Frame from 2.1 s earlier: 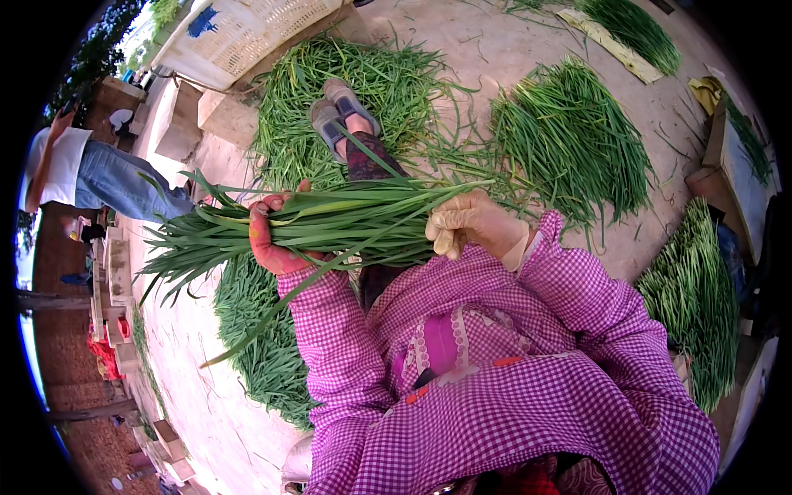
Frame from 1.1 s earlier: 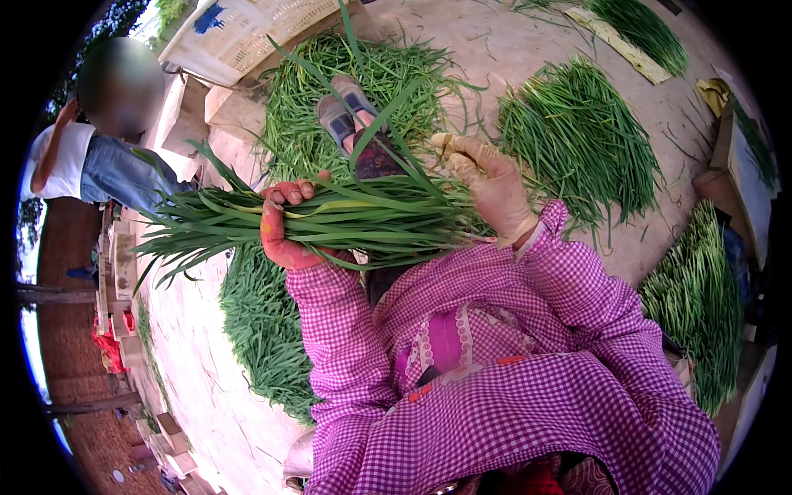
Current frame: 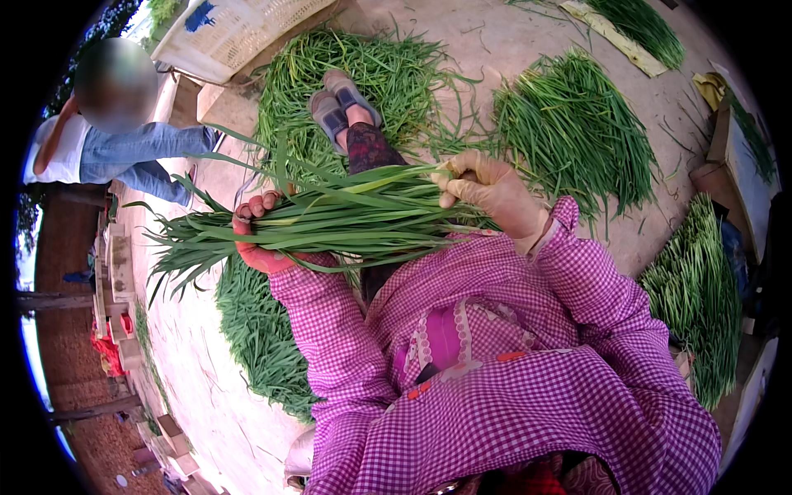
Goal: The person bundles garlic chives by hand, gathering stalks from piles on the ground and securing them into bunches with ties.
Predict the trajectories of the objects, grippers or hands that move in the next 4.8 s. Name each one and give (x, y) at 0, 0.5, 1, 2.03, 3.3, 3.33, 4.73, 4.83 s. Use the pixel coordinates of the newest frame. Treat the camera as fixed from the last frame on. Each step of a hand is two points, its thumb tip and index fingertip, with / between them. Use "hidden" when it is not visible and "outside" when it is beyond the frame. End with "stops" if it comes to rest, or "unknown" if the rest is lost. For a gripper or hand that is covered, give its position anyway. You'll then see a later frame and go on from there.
bunch of garlic chives: (322, 220) (330, 187) (343, 173) (345, 191) (358, 198) stops
left hand: (236, 224)/(249, 219) (226, 217)/(232, 213) (244, 197)/(259, 182) (253, 221)/(262, 220) (262, 218)/(272, 219) (262, 217)/(273, 219) (261, 228)/(268, 228) (259, 228)/(266, 228)
right hand: (452, 185)/(445, 177) (511, 205)/(501, 184) (443, 156)/(429, 166) (499, 182)/(488, 186) (446, 211)/(449, 203) (445, 212)/(450, 205) (519, 194)/(510, 191) (537, 197)/(532, 187)

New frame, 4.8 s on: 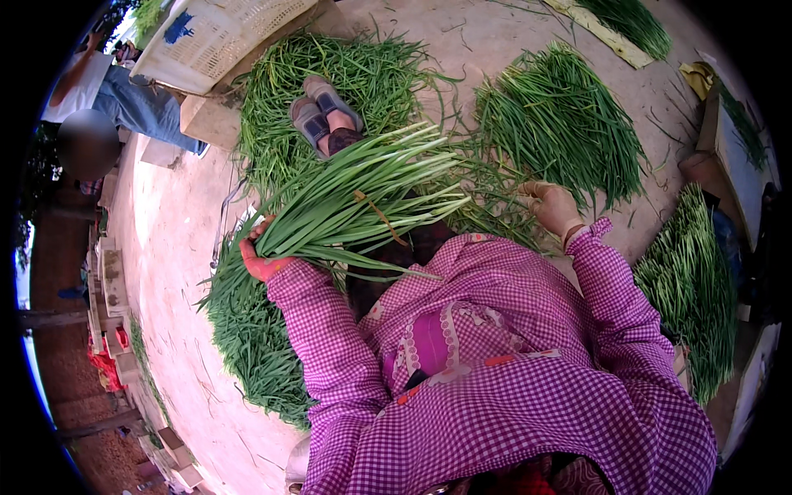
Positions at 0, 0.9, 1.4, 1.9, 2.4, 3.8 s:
bunch of garlic chives: (337, 204) (320, 209) (310, 209) (264, 189) (280, 176) (323, 193)
left hand: (244, 239)/(250, 239) (226, 246)/(235, 241) (217, 242)/(228, 236) (183, 262)/(189, 258) (189, 242)/(197, 238) (221, 238)/(232, 236)
right hand: (521, 196)/(516, 187) (511, 200)/(506, 187) (369, 293)/(362, 297) (514, 227)/(509, 214) (365, 239)/(347, 199) (462, 170)/(458, 173)

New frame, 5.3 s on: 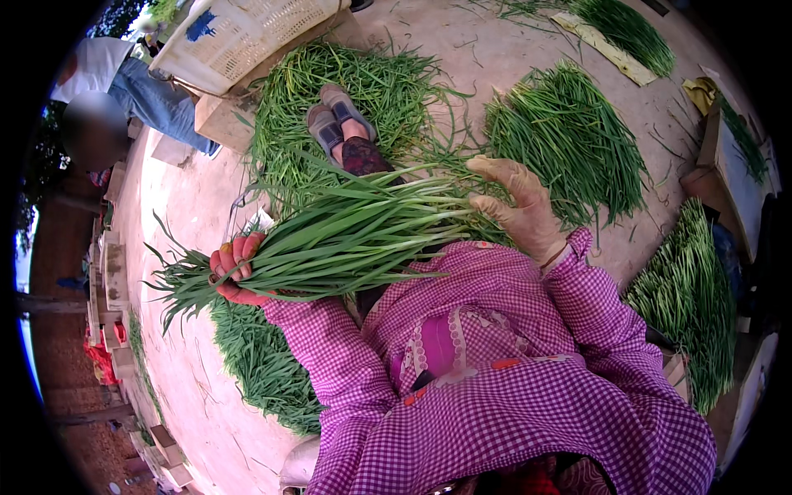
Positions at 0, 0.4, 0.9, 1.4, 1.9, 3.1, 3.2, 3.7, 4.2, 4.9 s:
bunch of garlic chives: (322, 245) (321, 255) (297, 285) (329, 212) (484, 210) (345, 153) (328, 162) (363, 185) (392, 199) (346, 229)
left hand: (217, 278)/(223, 276) (215, 294)/(224, 293) (189, 311)/(197, 306) (443, 250)/(442, 220) (509, 275)/(518, 272) (363, 234)/(353, 198) (348, 242)/(333, 205) (377, 267)/(359, 232) (408, 283)/(399, 244) (367, 294)/(355, 264)
right hand: (476, 197)/(477, 169) (513, 181)/(515, 174) (484, 176)/(465, 184) (488, 190)/(426, 208) (495, 176)/(480, 187) (452, 181)/(435, 166) (484, 157)/(469, 153) (439, 169)/(429, 129) (429, 162)/(395, 158) (473, 123)/(464, 115)

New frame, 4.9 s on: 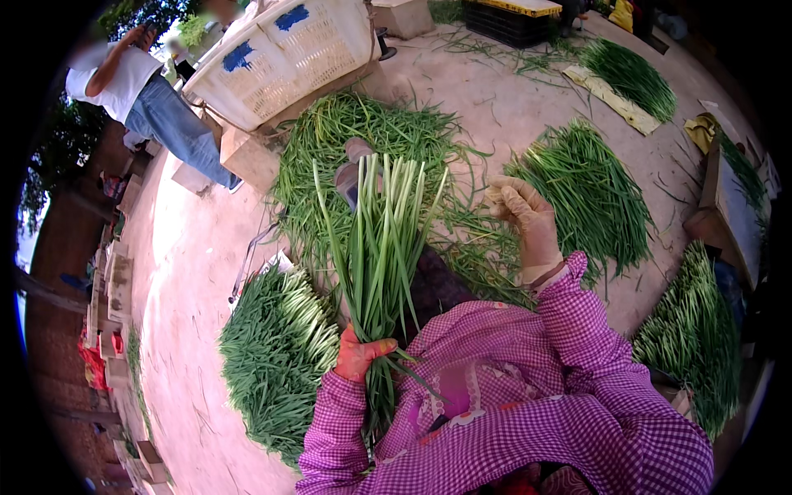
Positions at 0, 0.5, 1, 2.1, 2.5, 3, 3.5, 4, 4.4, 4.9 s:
bunch of garlic chives: (376, 282) (393, 278) (388, 278) (368, 269) (396, 272) (399, 274) (405, 281) (390, 264) (383, 259) (344, 267)
left hand: (393, 344)/(383, 316) (393, 343)/(380, 311) (379, 333)/(362, 306) (333, 319)/(315, 283) (346, 312)/(340, 279) (339, 306)/(332, 281) (345, 310)/(345, 286) (341, 306)/(328, 280) (328, 301)/(321, 274) (321, 312)/(296, 287)
right hand: (503, 191)/(495, 182) (446, 236)/(445, 213) (525, 192)/(518, 184) (568, 252)/(569, 240) (456, 259)/(447, 262) (523, 247)/(506, 252) (492, 237)/(489, 218) (568, 205)/(546, 225) (423, 286)/(421, 307) (568, 309)/(571, 299)

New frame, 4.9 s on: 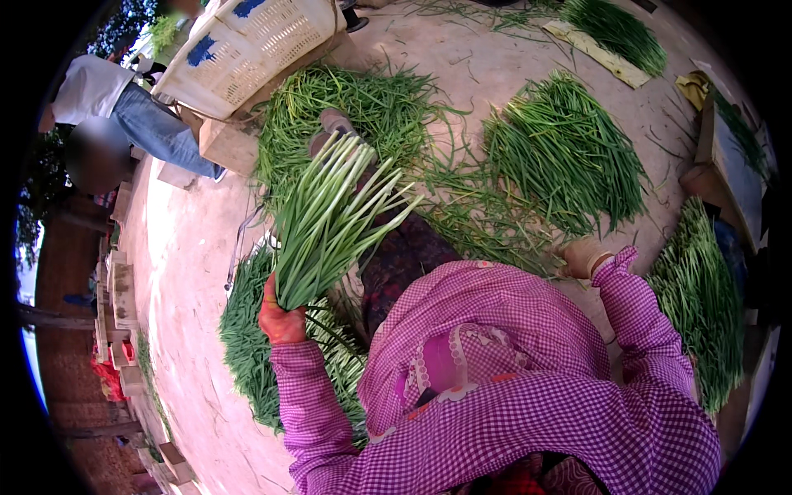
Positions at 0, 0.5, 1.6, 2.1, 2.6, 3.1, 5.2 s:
bunch of garlic chives: (319, 241) (345, 226) (377, 240) (379, 249) (331, 269) (374, 202) (409, 173)
left hand: (302, 290)/(275, 269) (328, 278)/(300, 256) (343, 285)/(327, 260) (327, 282)/(322, 253) (289, 274)/(299, 260) (374, 130)/(405, 115) (400, 234)/(409, 212)
right hand: (557, 266)/(560, 254) (406, 237)/(406, 247) (419, 211)/(423, 187) (501, 214)/(503, 212) (500, 238)/(499, 184) (387, 223)/(351, 209) (426, 226)/(416, 218)

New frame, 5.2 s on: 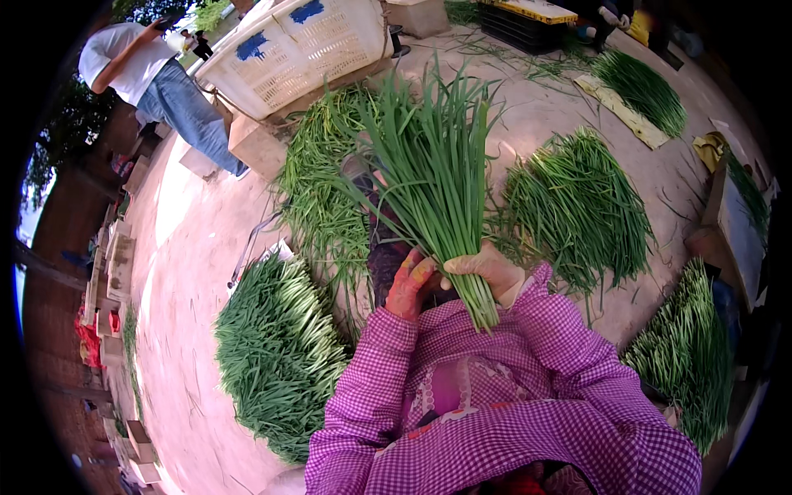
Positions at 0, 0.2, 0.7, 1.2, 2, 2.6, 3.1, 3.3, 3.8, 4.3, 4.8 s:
bunch of garlic chives: (443, 210) (378, 244) (346, 247) (312, 267) (399, 311) (398, 312) (403, 311) (404, 311) (407, 312) (411, 312) (412, 309)
left hand: (425, 265)/(434, 246) (370, 261)/(408, 217) (353, 255)/(372, 216) (327, 304)/(337, 283) (393, 330)/(416, 333) (391, 336)/(417, 334) (403, 343)/(417, 329) (402, 331)/(421, 332) (407, 332)/(423, 328) (413, 337)/(424, 319) (415, 336)/(424, 326)
right hand: (451, 262)/(442, 254) (429, 314)/(423, 313) (418, 312)/(405, 316) (422, 282)/(416, 281) (433, 321)/(437, 294) (436, 318)/(441, 307) (499, 267)/(504, 257) (491, 267)/(490, 252) (434, 313)/(438, 304) (497, 249)/(494, 241) (451, 259)/(455, 250)

